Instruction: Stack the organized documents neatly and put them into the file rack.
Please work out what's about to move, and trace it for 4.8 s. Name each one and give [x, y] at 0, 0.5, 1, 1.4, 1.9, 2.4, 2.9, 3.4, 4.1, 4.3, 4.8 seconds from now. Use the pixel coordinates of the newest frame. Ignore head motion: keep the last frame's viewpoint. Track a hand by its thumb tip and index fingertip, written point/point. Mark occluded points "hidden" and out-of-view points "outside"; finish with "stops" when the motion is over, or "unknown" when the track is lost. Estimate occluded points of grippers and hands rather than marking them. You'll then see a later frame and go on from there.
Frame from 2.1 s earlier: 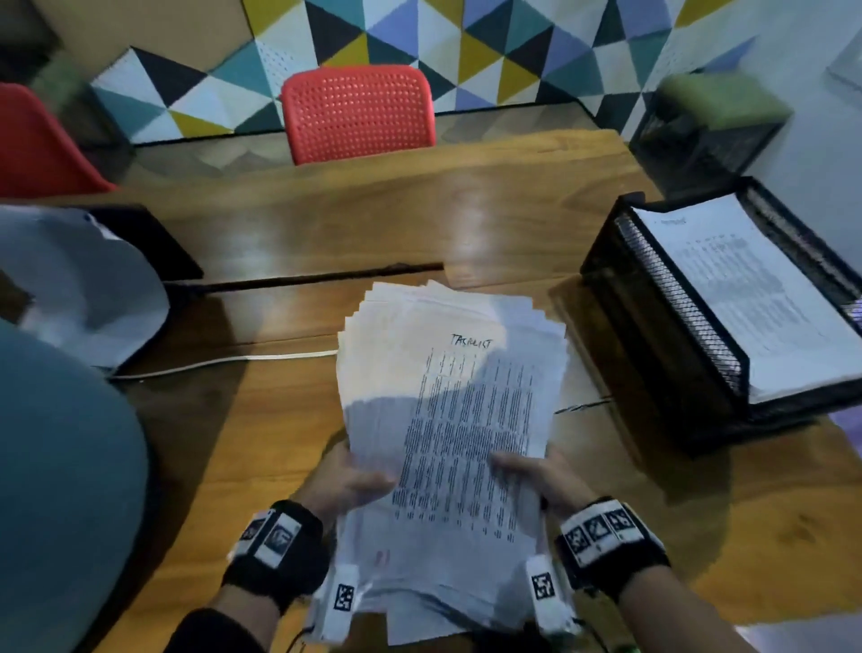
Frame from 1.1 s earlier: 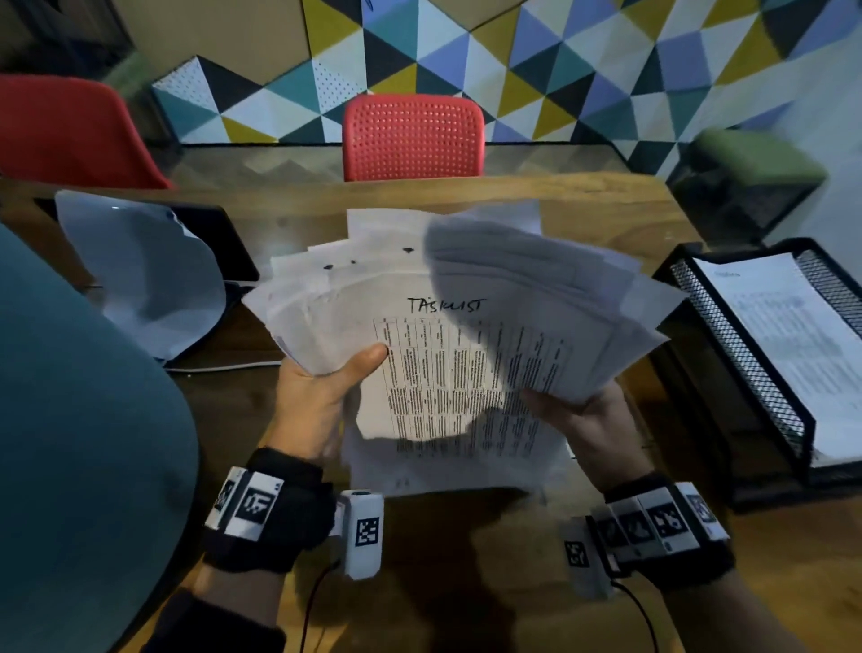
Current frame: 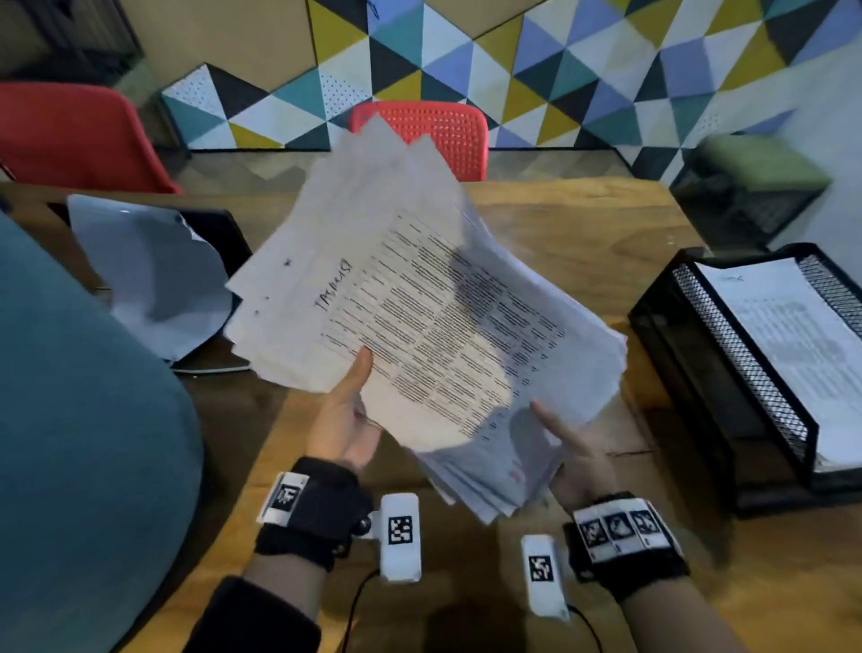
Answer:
stack of printed papers headed TASKLIST: [428, 323] [471, 389] [463, 383] [452, 378] [452, 378] [465, 404] [466, 398] [469, 385] [485, 392] [487, 393] [472, 367]
left hand: [374, 359]/[387, 341] [352, 375]/[345, 348] [371, 380]/[364, 355] [346, 323]/[342, 338] [355, 291]/[329, 321] [353, 327]/[329, 328] [330, 328]/[338, 345] [398, 364]/[379, 353] [397, 368]/[364, 326] [413, 400]/[391, 363] [410, 375]/[399, 353]
right hand: [529, 407]/[522, 396] [570, 401]/[572, 358] [551, 394]/[557, 388] [566, 376]/[565, 356] [547, 395]/[545, 376] [564, 443]/[567, 414] [553, 408]/[576, 378] [540, 404]/[553, 384] [576, 403]/[582, 381] [557, 408]/[570, 382] [564, 385]/[566, 382]

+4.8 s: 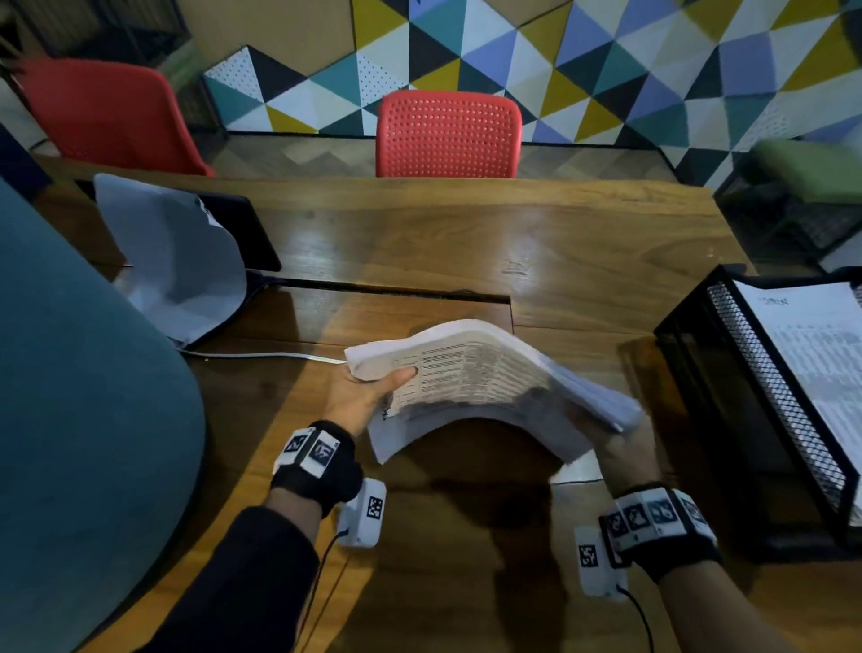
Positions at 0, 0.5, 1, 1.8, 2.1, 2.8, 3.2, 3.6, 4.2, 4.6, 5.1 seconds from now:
stack of printed papers headed TASKLIST: [478, 377] [479, 393] [484, 388] [530, 356] [491, 370] [494, 383] [525, 369] [500, 397] [503, 424] [639, 524] [830, 619]
left hand: [413, 379]/[403, 356] [396, 380]/[382, 355] [424, 352]/[422, 344] [470, 372]/[450, 351] [436, 367]/[418, 356] [431, 259]/[412, 283] [470, 326]/[457, 298] [458, 383]/[452, 353] [470, 390]/[458, 380] [588, 502]/[589, 496] [781, 587]/[775, 583]
right hand: [575, 404]/[578, 400] [575, 414]/[600, 382] [577, 387]/[638, 311] [543, 415]/[555, 388] [548, 385]/[586, 343] [546, 394]/[595, 327] [592, 369]/[591, 371] [523, 432]/[536, 415] [609, 481]/[596, 484] [749, 585]/[722, 570] outside

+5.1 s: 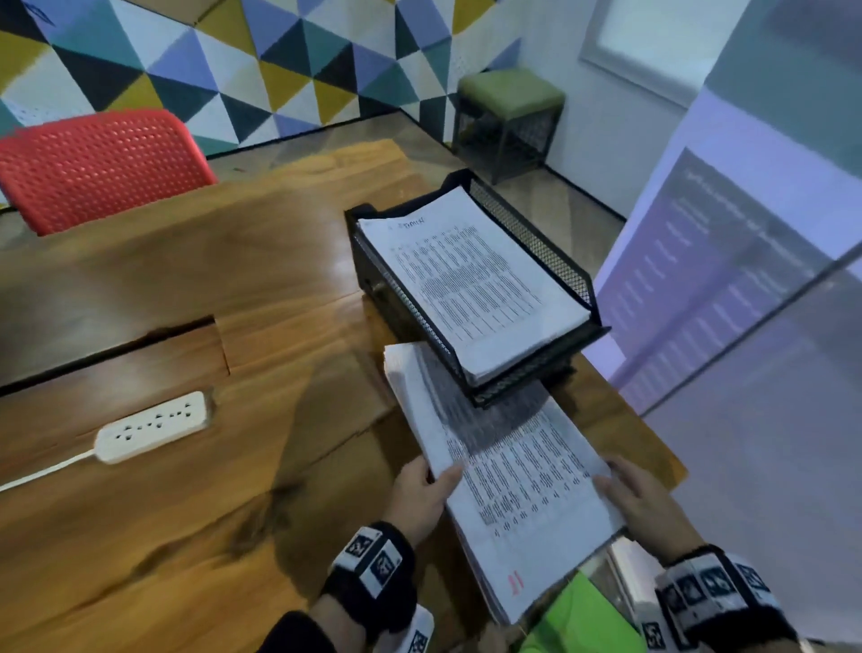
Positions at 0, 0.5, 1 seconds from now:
stack of printed papers headed TASKLIST: [501, 464] [544, 414] [520, 408]
left hand: [460, 463]/[462, 460] [454, 404]/[442, 406] [454, 407]/[445, 413]
right hand: [594, 475]/[585, 468] [632, 403]/[634, 413] [548, 394]/[548, 398]

